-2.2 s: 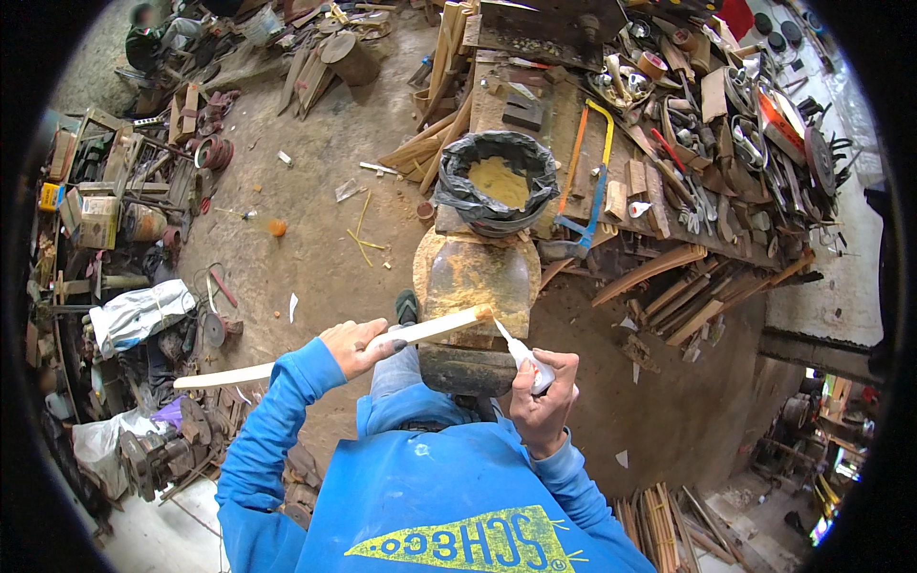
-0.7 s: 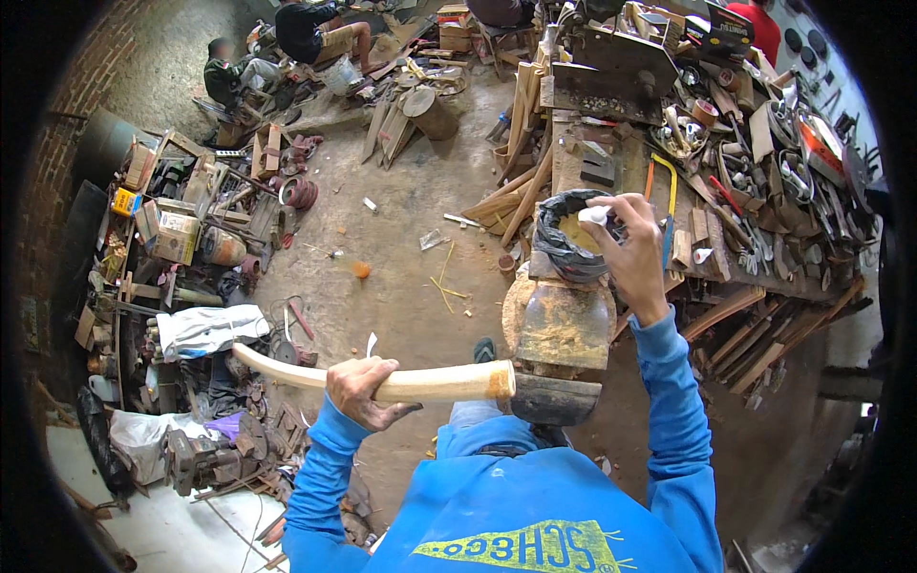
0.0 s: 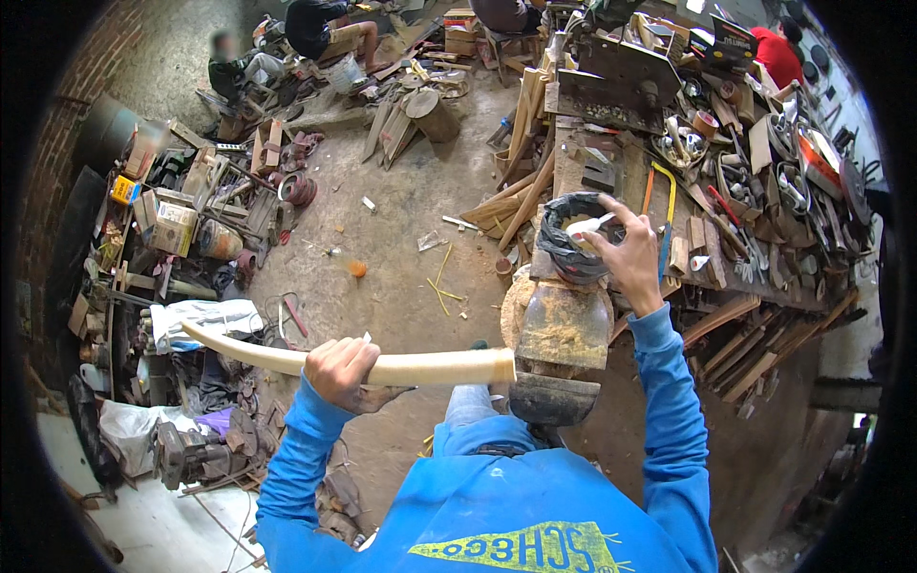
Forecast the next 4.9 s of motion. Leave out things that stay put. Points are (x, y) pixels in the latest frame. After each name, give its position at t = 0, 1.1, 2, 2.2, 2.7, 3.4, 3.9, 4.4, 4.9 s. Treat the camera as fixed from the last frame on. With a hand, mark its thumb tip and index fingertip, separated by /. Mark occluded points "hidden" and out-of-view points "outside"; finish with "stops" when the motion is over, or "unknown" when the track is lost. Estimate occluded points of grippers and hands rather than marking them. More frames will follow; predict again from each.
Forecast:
long curved pale wooden stick: (351, 368) (594, 358) (632, 352) (622, 366) (595, 360) (592, 356) (592, 359) (544, 359) (548, 370)
dark metal vise handle: hidden hidden (531, 423) (531, 419) (538, 425) (471, 412) (523, 412) (490, 408) (505, 409)
left hand: (402, 380)/(373, 360) (452, 370)/(463, 354) (460, 371)/(462, 353) (468, 382)/(479, 355) (471, 361)/(483, 346) (458, 358)/(474, 341) (456, 361)/(476, 343) (356, 316)/(369, 323) (388, 344)/(396, 329)
right hand: (593, 230)/(604, 199) (699, 379)/(676, 367) (541, 409)/(542, 403) (544, 404)/(543, 400) (560, 410)/(558, 411) (495, 426)/(480, 411) (518, 402)/(526, 399) (488, 405)/(487, 405) (610, 252)/(610, 251)

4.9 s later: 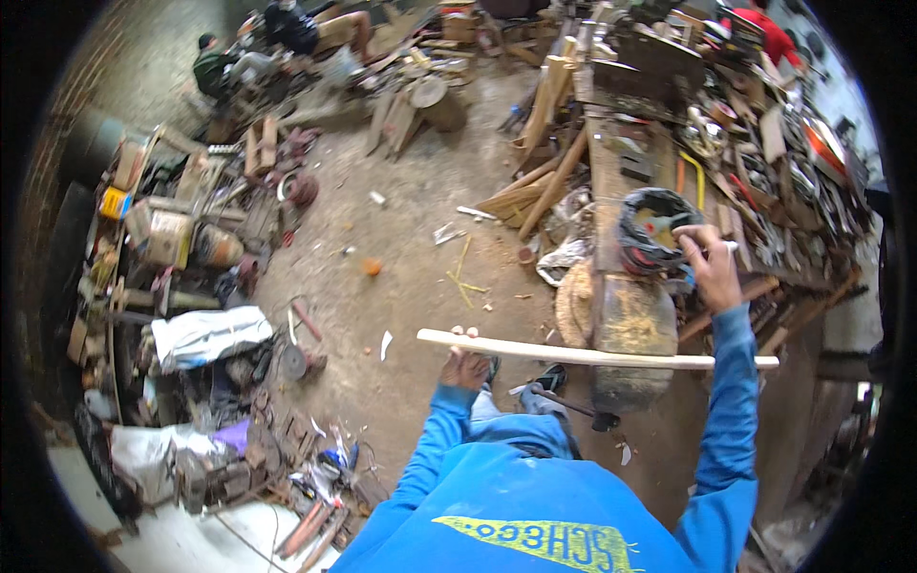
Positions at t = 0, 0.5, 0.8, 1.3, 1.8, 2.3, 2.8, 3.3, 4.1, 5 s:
left hand: (452, 350)/(457, 333) (453, 353)/(455, 334) (460, 350)/(454, 328) (456, 339)/(454, 337) (438, 336)/(441, 332) (416, 334)/(418, 330) (403, 356)/(412, 353) (402, 365)/(411, 360) (407, 398)/(410, 391) (426, 387)/(425, 382)
right hand: (680, 246)/(678, 245) (661, 237)/(661, 234) (652, 227)/(652, 228) (684, 236)/(689, 233) (653, 365)/(661, 361) (732, 366)/(735, 362) (763, 366)/(766, 359) (747, 367)/(750, 359) (558, 363)/(561, 357) (540, 399)/(563, 355)

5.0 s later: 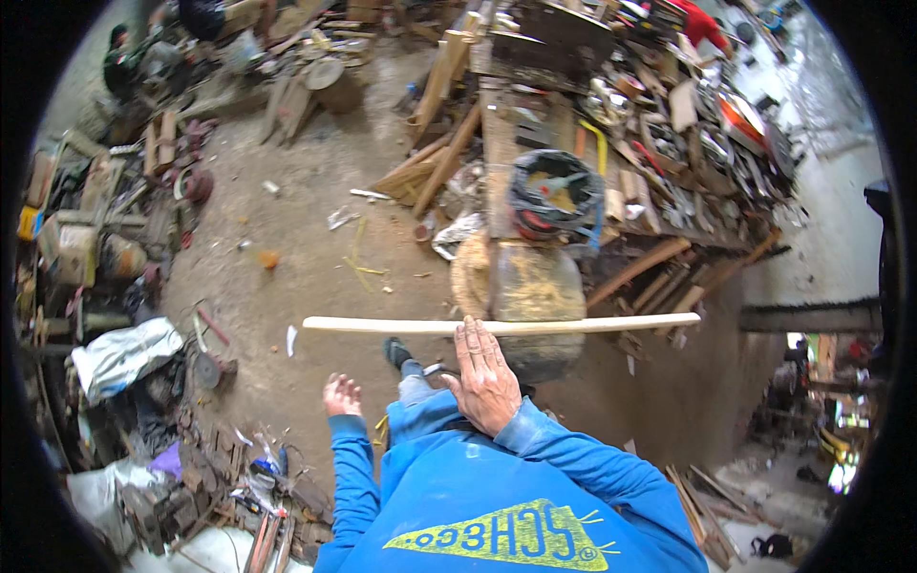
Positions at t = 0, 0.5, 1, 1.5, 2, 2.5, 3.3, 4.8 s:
small white glue bottle: (555, 185) (555, 185) (555, 185) (555, 185) (551, 255) (541, 352) (429, 377) (533, 374)
left hand: (331, 379)/(330, 374) (431, 373)/(416, 324) (658, 370)/(652, 319) (570, 239)/(585, 219) (540, 174)/(533, 171) (526, 327)/(528, 327) (326, 402)/(323, 381) (352, 401)/(351, 383)
right hand: (445, 379)/(462, 331) (668, 338)/(689, 317) (762, 397)/(766, 387) (591, 199)/(600, 187) (565, 191)/(579, 178) (540, 360)/(547, 339) (427, 380)/(448, 374) (531, 375)/(548, 375)

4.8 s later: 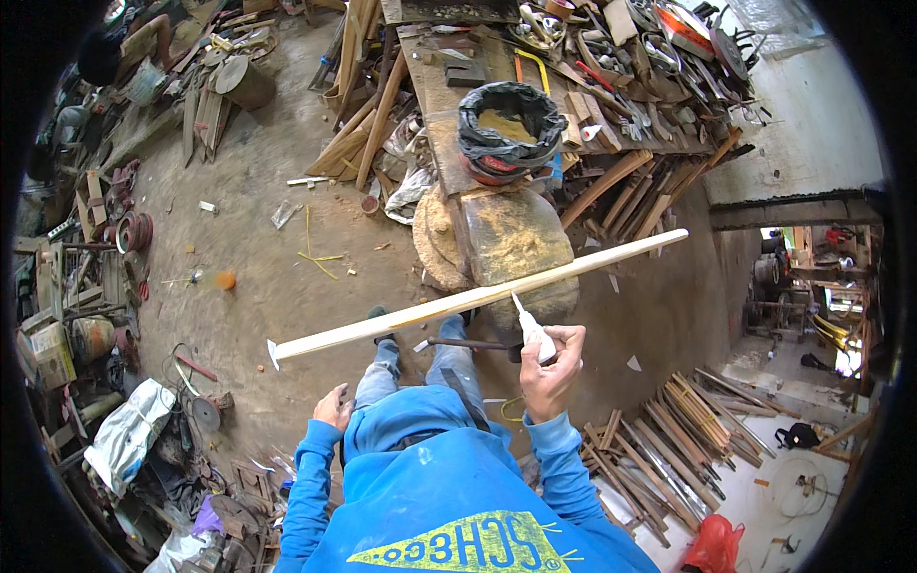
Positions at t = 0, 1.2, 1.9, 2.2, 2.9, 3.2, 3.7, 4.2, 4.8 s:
small white glue bottle: (536, 337) (493, 351) (556, 326) (568, 322) (611, 302) (583, 314) (562, 323) (622, 298) (628, 295)
left hand: (352, 404)/(344, 386) (363, 401)/(355, 385) (379, 396)/(371, 379) (384, 395)/(375, 378) (388, 388)/(379, 373) (386, 387)/(378, 371) (384, 387)/(378, 374) (358, 401)/(355, 397) (363, 401)/(357, 398)
right hand: (533, 337)/(551, 332) (486, 353)/(506, 344) (556, 325)/(574, 321) (563, 321)/(582, 315) (609, 299)/(624, 299) (583, 313)/(599, 311) (574, 322)/(586, 315) (626, 298)/(637, 293) (632, 293)/(642, 291)

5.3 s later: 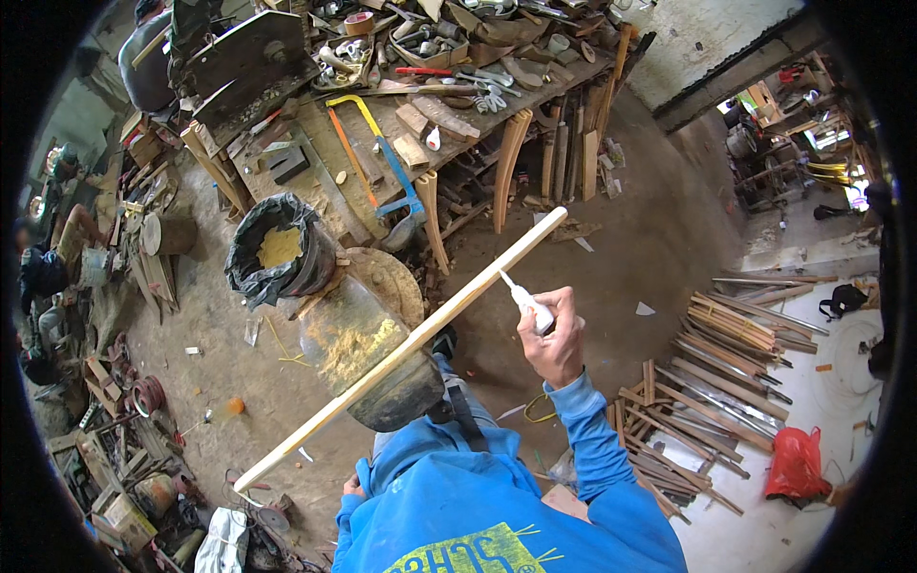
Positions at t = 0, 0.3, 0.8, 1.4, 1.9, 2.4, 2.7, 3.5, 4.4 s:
long curved pale wooden stick: (408, 347) (408, 347) (408, 347) (408, 347) (382, 365) (413, 325) (410, 323) (394, 342) (387, 336)
small white glue bottle: (532, 308) (553, 285) (583, 255) (389, 226) (267, 256) stops
dark metal vise handle: (385, 423) (385, 423) (385, 423) (385, 423) (385, 423) (433, 399) (451, 479) (419, 426) (419, 426)
left hand: (370, 477)/(365, 472) (368, 475)/(364, 473) (368, 474)/(367, 470) (379, 483)/(377, 476) (281, 469)/(264, 455) (296, 448)/(276, 448) (292, 446)/(276, 443) (301, 511)/(283, 493) (283, 466)/(272, 455)
right hand: (525, 310)/(540, 300) (548, 284)/(562, 276) (577, 253)/(592, 247) (377, 248)/(407, 229) (456, 248)/(482, 223) (448, 365)/(425, 366) (552, 455)/(509, 467) (475, 439)/(477, 445) (417, 337)/(404, 330)

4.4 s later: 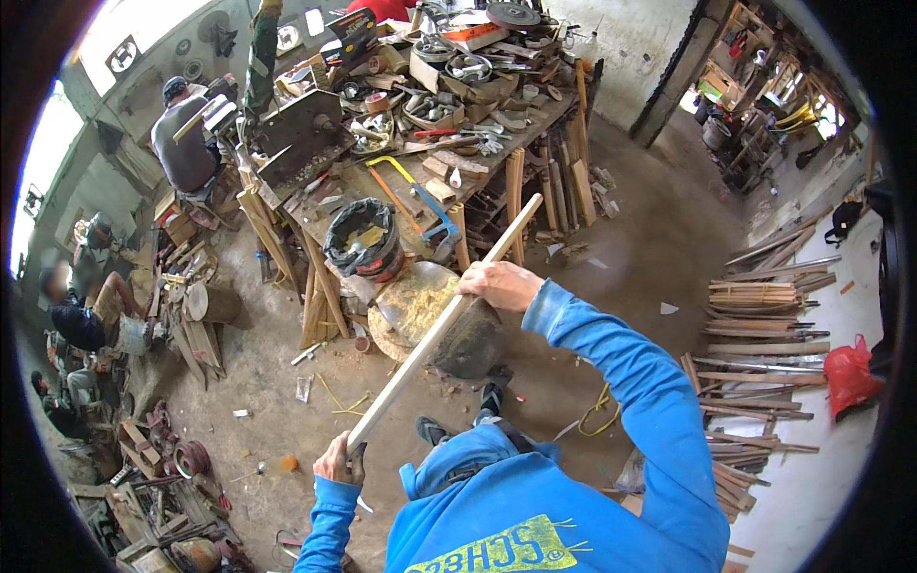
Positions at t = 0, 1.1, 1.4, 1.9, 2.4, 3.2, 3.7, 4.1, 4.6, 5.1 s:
long curved pale wooden stick: (447, 318) (455, 332) (454, 334) (452, 349) (458, 361) stops
dark metal vise handle: (489, 401) (533, 326) (489, 388) (455, 416) (443, 384) (443, 384) (443, 384) (443, 384) hidden hidden
left hand: (359, 447)/(348, 435) (356, 447)/(349, 430) (358, 447)/(351, 428) (330, 462)/(335, 458) (328, 499)/(327, 491) (315, 494)/(310, 491) (313, 493)/(311, 490) (317, 495)/(310, 491) (302, 508)/(299, 505) (297, 507)/(293, 503)
right hand: (474, 292)/(463, 290) (556, 340)/(555, 319) (487, 400)/(486, 383) (466, 429)/(460, 426) (378, 245)/(374, 242) (451, 270)/(451, 269) (455, 328)/(452, 323) (466, 316)/(466, 311) (537, 231)/(534, 224) (541, 228)/(536, 218)

